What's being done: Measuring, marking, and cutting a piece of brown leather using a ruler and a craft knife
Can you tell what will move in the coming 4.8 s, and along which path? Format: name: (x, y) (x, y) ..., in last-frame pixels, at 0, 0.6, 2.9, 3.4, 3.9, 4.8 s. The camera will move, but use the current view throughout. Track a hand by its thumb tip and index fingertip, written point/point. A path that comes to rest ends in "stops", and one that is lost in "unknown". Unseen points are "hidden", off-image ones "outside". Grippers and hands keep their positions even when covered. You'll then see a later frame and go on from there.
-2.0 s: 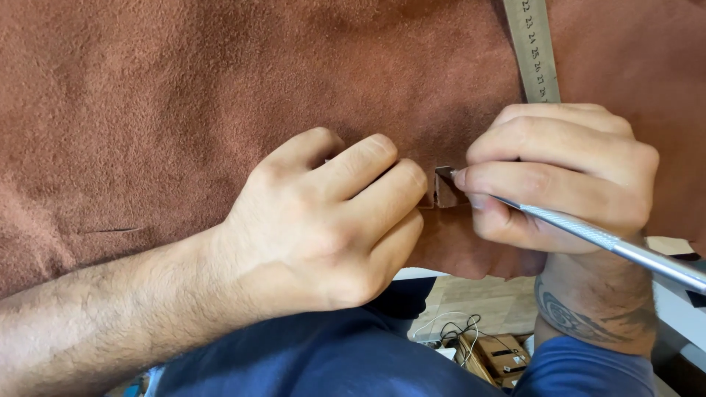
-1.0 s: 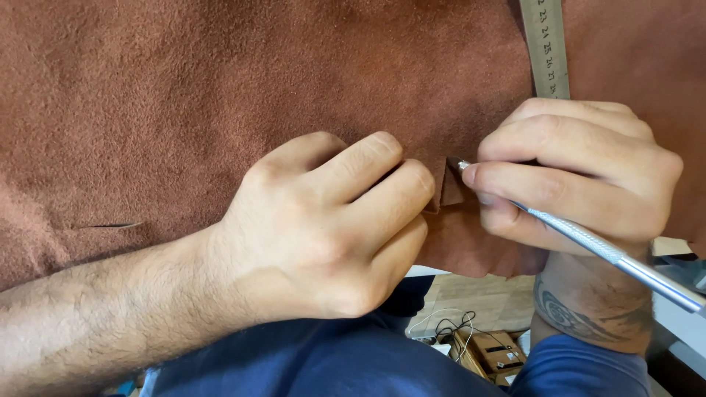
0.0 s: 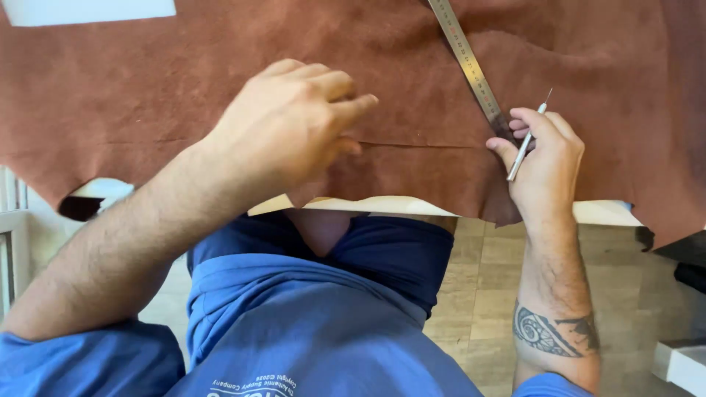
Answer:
brown leather hide: (386, 83) (409, 36) (401, 78) (392, 63) (398, 58) (427, 57)
steel ruler: (463, 55) outside outside hidden hidden outside
silver craft knife: (529, 137) (589, 138) (624, 50) hidden hidden (530, 78)
left hand: (358, 150)/(372, 103) (124, 116)/(75, 102) unknown
right hand: (487, 139)/(511, 114) (565, 107)/(570, 106) (593, 32)/(614, 29) unknown

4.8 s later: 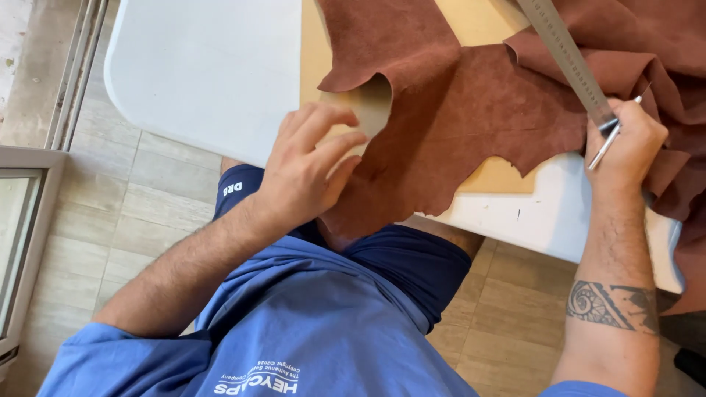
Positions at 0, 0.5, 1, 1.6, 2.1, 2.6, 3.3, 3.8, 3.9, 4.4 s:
brown leather hide: (518, 94) (515, 94) (484, 106) (460, 104) (452, 99) stops
steel ruler: (557, 39) (590, 63) (442, 197) (377, 230) (377, 234) (369, 252) (368, 256) (367, 253) (368, 251) (367, 245)
silver craft knife: (616, 132) (634, 166) (477, 358) (412, 373) (415, 375) (418, 395) outside outside outside (420, 391)
left hand: (357, 153)/(366, 136) (376, 179)/(379, 84) (380, 186)/(356, 77) (380, 201)/(365, 77) (386, 195)/(369, 100) stops
right hand: (598, 108)/(601, 102) (604, 140)/(617, 146) (449, 331)/(456, 326) (385, 352)/(401, 345) (383, 368)/(400, 342) outside/(397, 369) outside/(395, 374) outside/(397, 375) outside/(398, 373) (382, 390)/(400, 366)

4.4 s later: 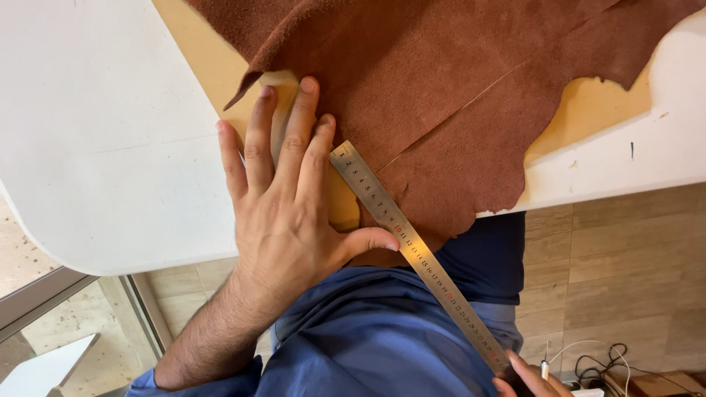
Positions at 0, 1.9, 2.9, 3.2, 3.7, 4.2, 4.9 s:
brown leather hide: (458, 77) (450, 28) stops
steel ruler: (419, 257) (427, 256) (410, 256) (411, 264) (395, 269) (387, 254) (390, 253)
silver craft knife: (545, 372) (558, 375) (597, 360) (617, 352) (444, 189) (419, 186) (415, 186)
left hand: (409, 249)/(329, 122) (377, 200)/(353, 172) (374, 209)/(368, 197) (374, 208)/(367, 197) (361, 206)/(358, 193) (350, 204)/(361, 185) (350, 204)/(364, 184)

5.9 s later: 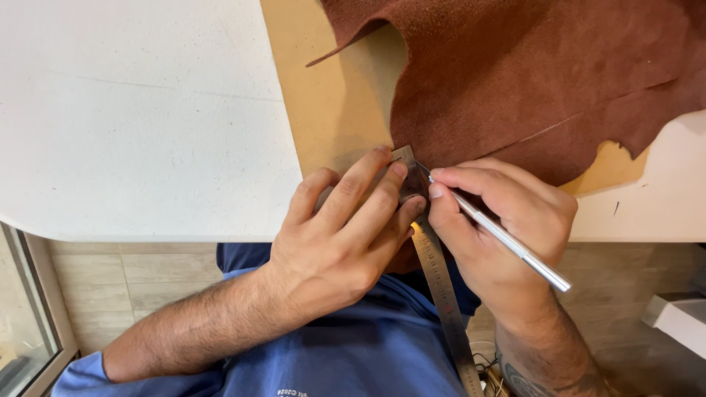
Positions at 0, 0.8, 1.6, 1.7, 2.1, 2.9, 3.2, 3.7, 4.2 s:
steel ruler: (437, 270) (435, 264) (437, 263) (436, 263) (435, 262) (435, 259) (437, 263) (441, 255) (444, 253)
silver craft knife: (494, 229) (502, 255) (492, 215) (491, 215) (492, 216) (503, 253) (501, 255) (553, 203) (540, 207)
right hand: (442, 175)/(435, 174) (452, 202)/(446, 200) (440, 166)/(437, 162) (440, 166)/(436, 162) (437, 164)/(434, 161) (449, 199)/(444, 198) (450, 202)/(443, 200) (463, 179)/(460, 181) (454, 179)/(452, 185)

